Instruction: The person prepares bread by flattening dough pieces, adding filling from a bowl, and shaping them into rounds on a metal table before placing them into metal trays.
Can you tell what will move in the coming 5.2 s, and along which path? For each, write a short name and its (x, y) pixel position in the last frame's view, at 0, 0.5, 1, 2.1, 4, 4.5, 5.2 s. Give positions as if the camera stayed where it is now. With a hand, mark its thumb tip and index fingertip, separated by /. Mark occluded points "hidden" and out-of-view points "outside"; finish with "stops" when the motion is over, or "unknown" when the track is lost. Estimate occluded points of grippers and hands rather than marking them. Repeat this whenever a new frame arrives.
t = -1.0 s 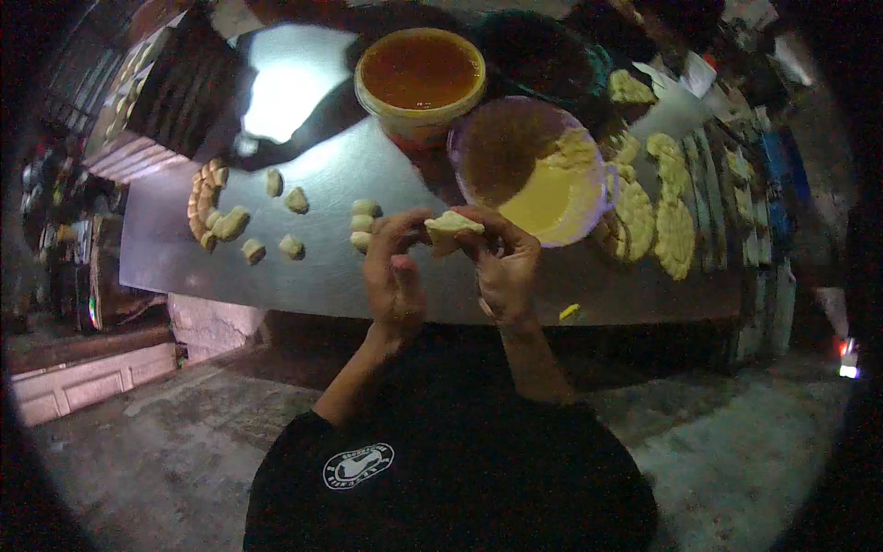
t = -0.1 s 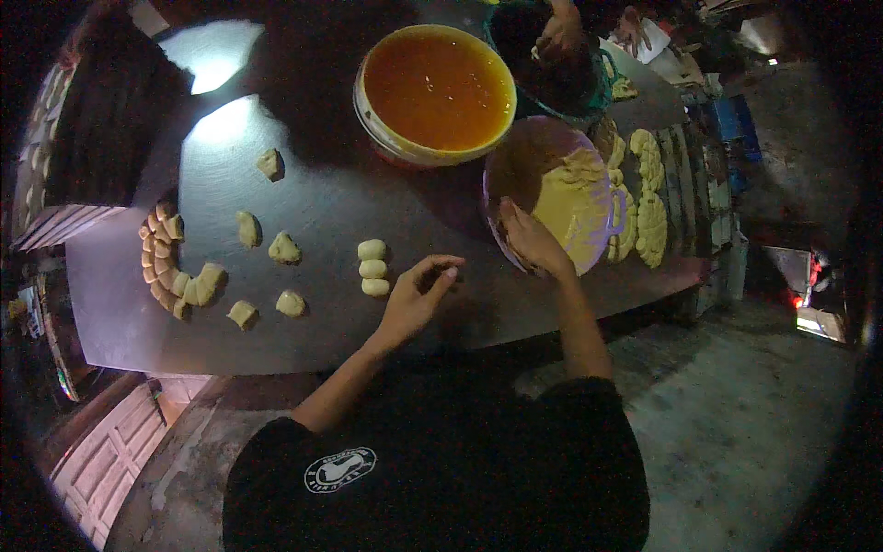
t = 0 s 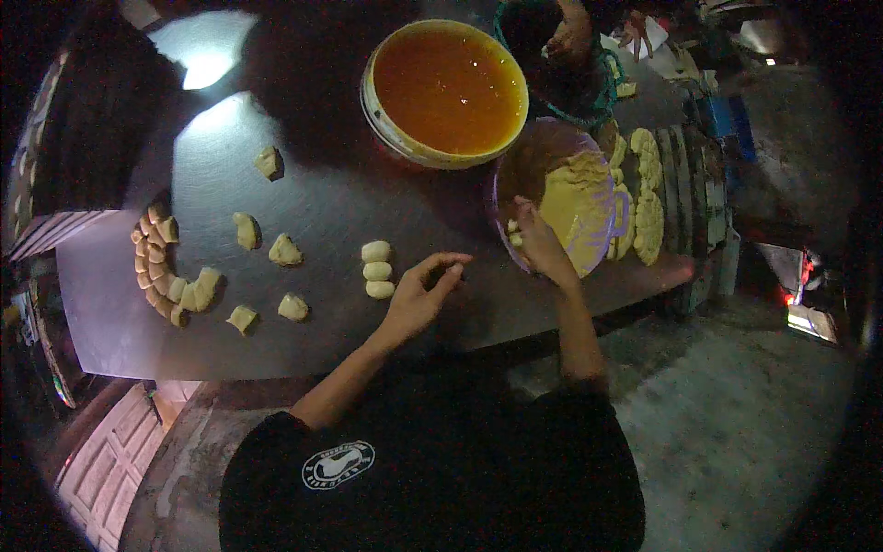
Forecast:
pale dough piece: (515, 233) (449, 254) (493, 301) (483, 356) (495, 374) (461, 350) (406, 290)
left hand: (460, 270)/(466, 261) (411, 234)/(443, 240) (493, 321)/(485, 283) (463, 344)/(467, 334) (491, 344)/(492, 333) (448, 337)/(452, 327) (282, 303)/(279, 291)
right hand: (519, 211)/(515, 204) (481, 256)/(480, 223) (499, 321)/(504, 296) (482, 376)/(476, 345) (512, 383)/(502, 368) (457, 366)/(456, 322) (411, 290)/(406, 259)

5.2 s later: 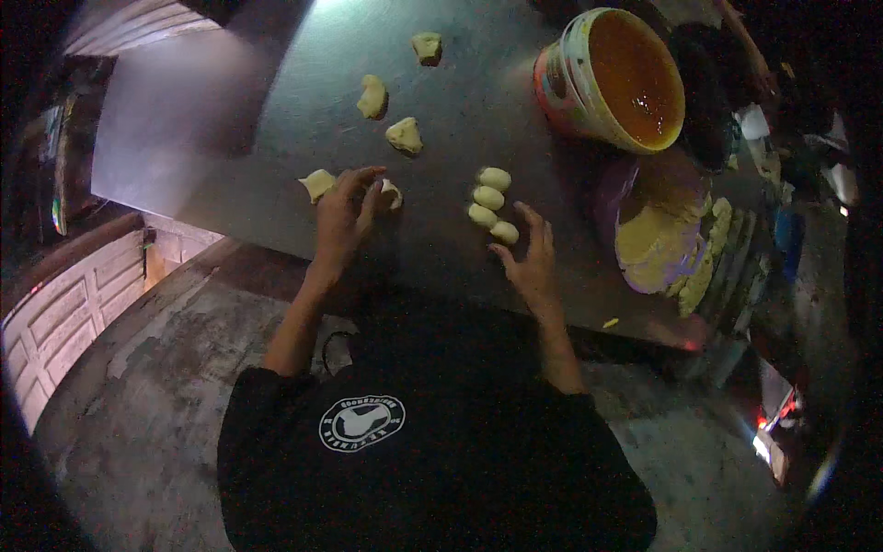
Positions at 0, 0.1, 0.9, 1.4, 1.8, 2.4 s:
pale dough piece: (390, 195) (390, 195) (622, 299) (610, 318) (608, 286) (602, 238)
left hand: (376, 184)/(379, 171) (359, 194)/(360, 182) (621, 362)/(630, 318) (627, 345)/(639, 296) (576, 247)/(579, 243) (591, 210)/(600, 228)
right hand: (505, 234)/(521, 203) (473, 230)/(481, 202) (619, 317)/(635, 293) (639, 335)/(642, 274) (614, 227)/(613, 205) (624, 249)/(637, 219)

